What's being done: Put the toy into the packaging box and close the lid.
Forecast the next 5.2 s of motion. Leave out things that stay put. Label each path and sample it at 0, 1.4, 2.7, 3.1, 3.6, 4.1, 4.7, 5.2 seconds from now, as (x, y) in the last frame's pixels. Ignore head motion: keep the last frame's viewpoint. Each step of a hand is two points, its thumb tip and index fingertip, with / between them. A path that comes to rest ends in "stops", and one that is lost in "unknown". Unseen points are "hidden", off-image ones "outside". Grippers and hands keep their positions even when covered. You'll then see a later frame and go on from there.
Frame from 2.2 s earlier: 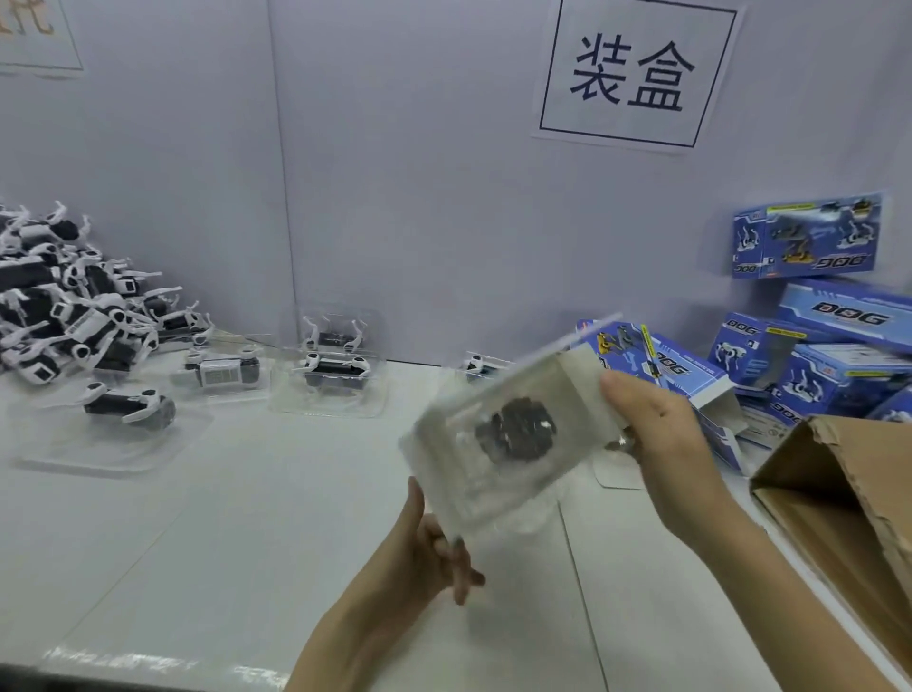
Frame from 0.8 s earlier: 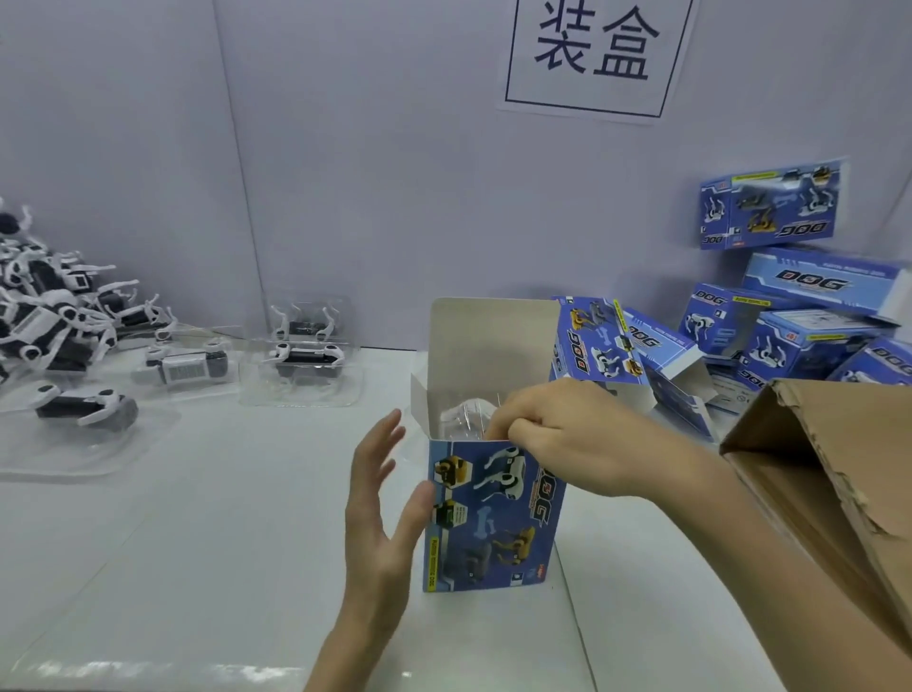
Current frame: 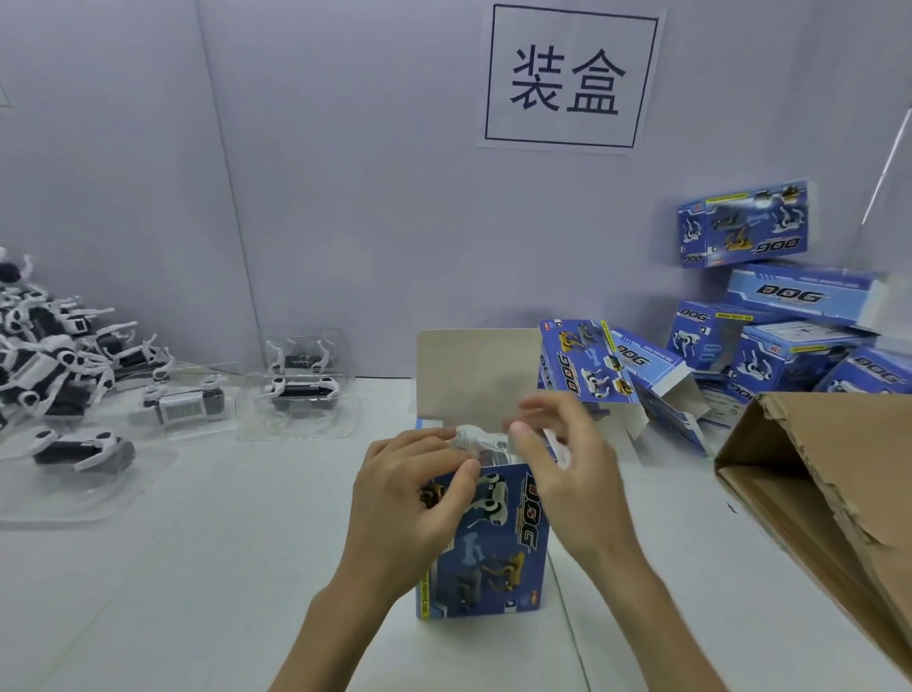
blue DOG toy box: (482, 525) (499, 548) (497, 548) (488, 549) (487, 551) (490, 547) (496, 550) (490, 555)
robot dog toy in clear tray: (482, 448) (505, 468) hidden hidden hidden hidden hidden hidden
left hand: (470, 455)/(483, 469) (522, 471)/(527, 441) (498, 529)/(503, 513) (476, 541)/(483, 535) (471, 549)/(490, 539) (486, 531)/(502, 488) (513, 527)/(525, 492) (462, 487)/(467, 459)
right hand: (510, 423)/(514, 413) (542, 454)/(538, 374) (502, 472)/(463, 445) (503, 482)/(465, 459) (514, 485)/(450, 460) (513, 510)/(506, 491) (527, 494)/(508, 473) (531, 525)/(517, 469)

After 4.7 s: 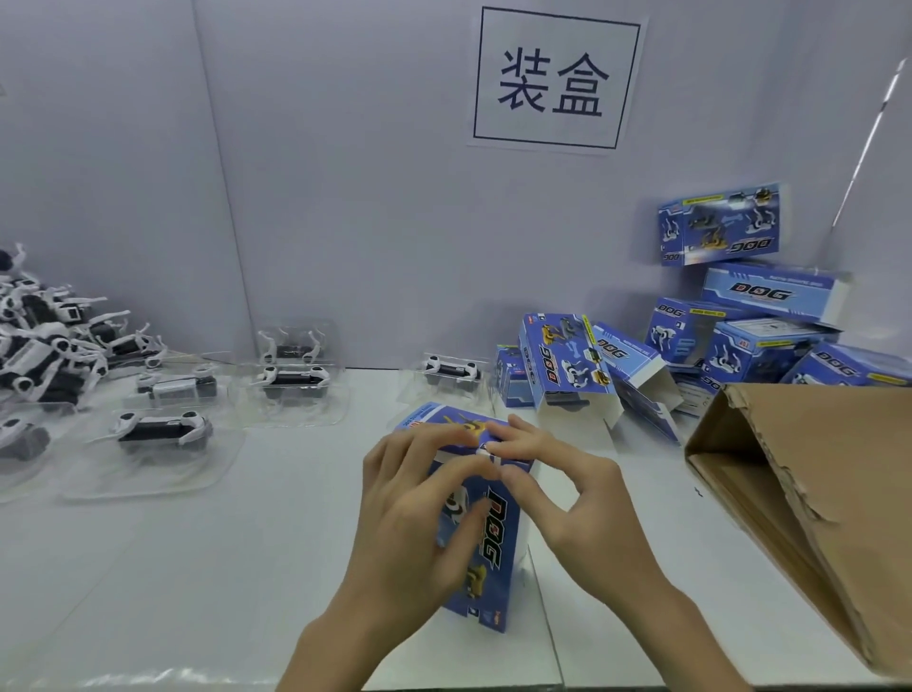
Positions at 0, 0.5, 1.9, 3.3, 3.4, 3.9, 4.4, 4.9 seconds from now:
blue DOG toy box: (467, 517) (462, 521) (455, 545) (800, 347) (906, 401) hidden hidden hidden
robot dog toy in clear tray: hidden hidden (456, 510) (818, 323) outside hidden hidden hidden
robot dog toy in clear tray: hidden hidden (468, 436) (468, 436) (468, 436) (468, 436) (474, 441) (514, 430)
left hand: (484, 497)/(496, 466) (439, 461)/(445, 437) (568, 605)/(536, 541) (526, 591)/(525, 564) (517, 587)/(525, 579) (528, 597)/(534, 563) (493, 385)/(479, 366) (564, 358)/(552, 378)
right hand: (496, 467)/(479, 447) (500, 495)/(488, 444) (524, 508)/(524, 525) (762, 401)/(799, 410) (729, 464)/(773, 464) (484, 484)/(509, 423) (484, 488)/(495, 466) (494, 491)/(504, 464)

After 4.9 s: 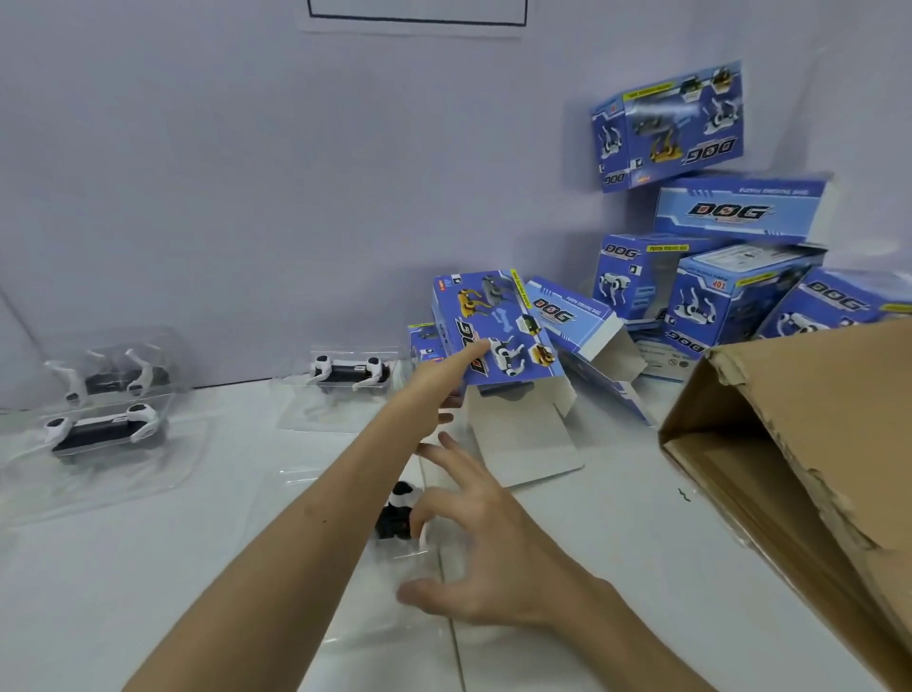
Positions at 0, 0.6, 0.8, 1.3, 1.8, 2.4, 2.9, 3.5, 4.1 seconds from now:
blue DOG toy box: (493, 331) (249, 355) (320, 383) (369, 425) (202, 426) (119, 438) (120, 439) (210, 432) (297, 443)
robot dog toy in clear tray: (398, 517) (279, 613) (279, 613) (279, 613) (279, 613) (279, 613) (342, 537) (350, 542) (368, 488)
left hand: (490, 340)/(478, 369) (312, 445)/(303, 379) (357, 476)/(363, 406) (358, 492)/(399, 412) (267, 439)/(294, 382) (148, 440)/(230, 412) (140, 443)/(242, 416) (244, 436)/(272, 397) (298, 436)/(373, 429)
right hand: (397, 587)/(411, 535) (414, 501)/(438, 423) (409, 510)/(421, 476) (432, 509)/(443, 448) (382, 567)/(383, 457) (412, 620)/(403, 472) (491, 498)/(458, 468) (448, 521)/(440, 489) (539, 439)/(509, 403)

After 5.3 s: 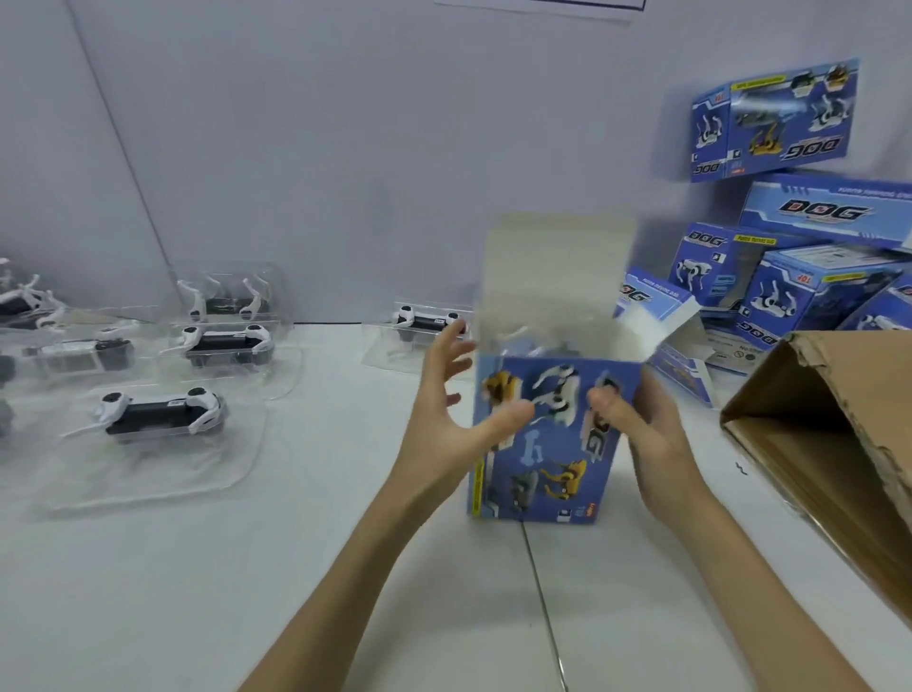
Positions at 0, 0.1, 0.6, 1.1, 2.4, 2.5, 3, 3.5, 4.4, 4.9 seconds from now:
blue DOG toy box: (549, 432) (543, 431) (544, 431) (541, 436) (541, 434) (539, 434) (543, 432) (518, 457) (525, 457) (531, 455)
robot dog toy in clear tray: (534, 344) (528, 347) (530, 354) hidden (541, 337) (538, 334) (538, 339) (522, 359) hidden hidden
left hand: (527, 406)/(485, 335) (538, 422)/(485, 340) (544, 424)/(474, 334) (530, 404)/(483, 315) (527, 384)/(517, 366) (523, 380)/(513, 366) (526, 383)/(513, 371) (465, 381)/(483, 370) (473, 395)/(505, 381) (486, 382)/(503, 369)
right hand: (591, 390)/(586, 362) (580, 399)/(576, 356) (522, 240)/(546, 275) (498, 333)/(512, 359) (597, 336)/(592, 314) (598, 328)/(586, 317) (580, 331)/(576, 280) (606, 305)/(584, 327) (609, 344)/(551, 367) (529, 370)/(496, 326)

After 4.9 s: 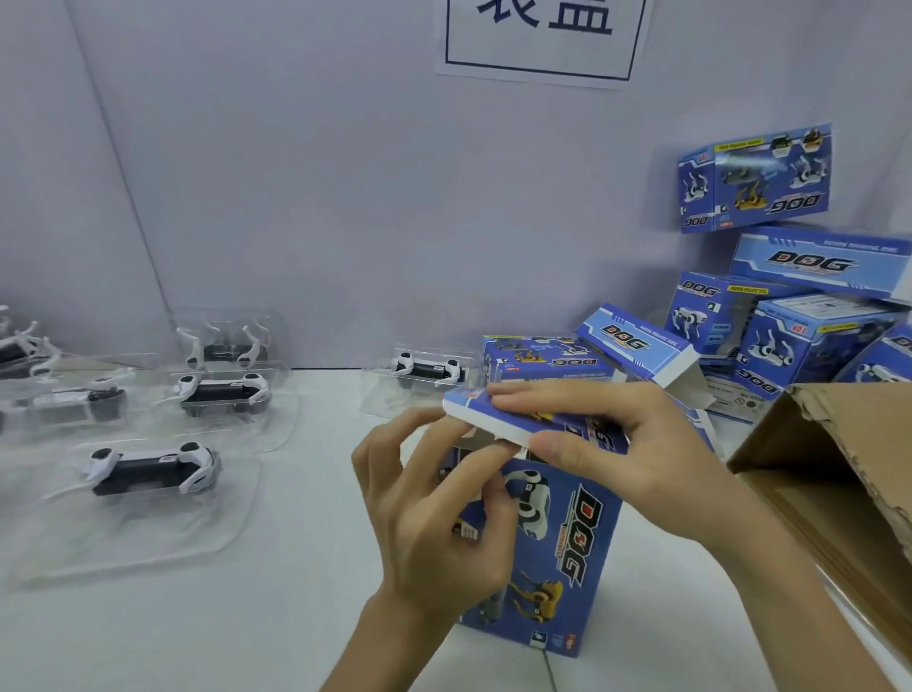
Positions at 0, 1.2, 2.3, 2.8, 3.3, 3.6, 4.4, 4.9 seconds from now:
blue DOG toy box: (539, 528) (530, 525) (531, 520) (529, 522) (531, 526) (531, 523) (532, 508) (531, 510)
left hand: (490, 448)/(508, 433) (506, 480)/(505, 452) (556, 506)/(567, 464) (545, 493)/(565, 463) (529, 501)/(554, 439) (525, 492)/(555, 458) (512, 470)/(460, 379) (488, 450)/(501, 416)
right hand: (534, 435)/(500, 391) (553, 454)/(511, 430) (574, 503)/(590, 469) (582, 500)/(591, 466) (579, 500)/(593, 467) (574, 501)/(583, 475) (599, 428)/(594, 411) (565, 432)/(553, 409)

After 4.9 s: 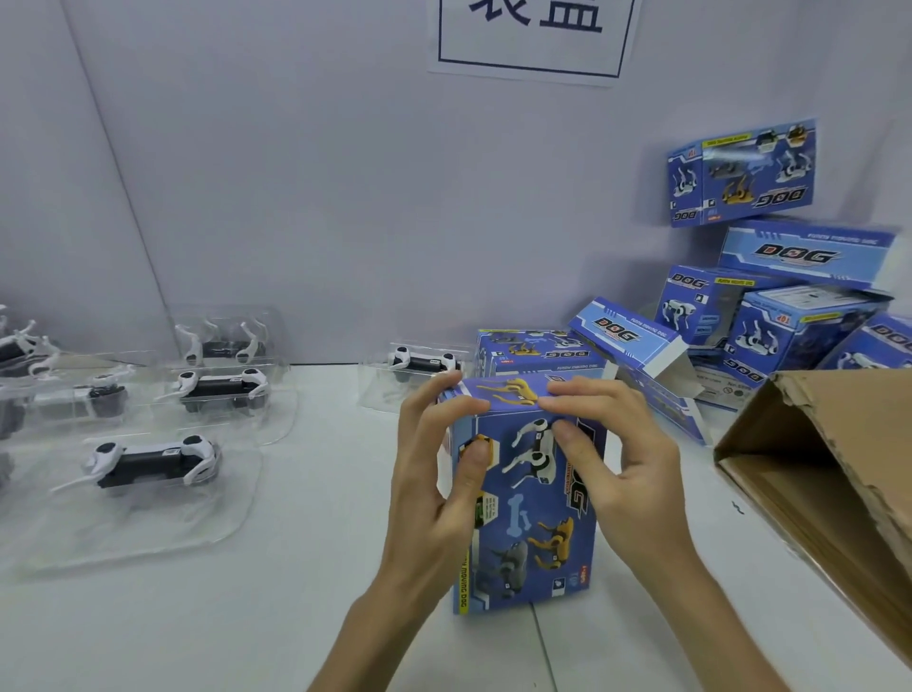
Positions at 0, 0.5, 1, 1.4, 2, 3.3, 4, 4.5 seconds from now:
blue DOG toy box: (524, 492) (528, 492) (484, 440) (500, 484) (500, 471) hidden hidden hidden
blue DOG toy box: (637, 354) (637, 354) (637, 354) (637, 354) (637, 354) (645, 348) (389, 402) (483, 426)
left hand: (483, 436)/(495, 404) (500, 439)/(484, 398) (524, 494)/(491, 412) (587, 558)/(566, 496) (537, 544)/(541, 486) (529, 554)/(520, 503) (429, 417)/(455, 411) (432, 419)/(499, 430)
right hand: (556, 418)/(544, 396) (566, 421)/(553, 392) (569, 425)/(567, 414) (581, 425)/(540, 448) (573, 439)/(543, 473) (696, 400)/(695, 388) (524, 420)/(511, 428) (520, 429)/(536, 381)

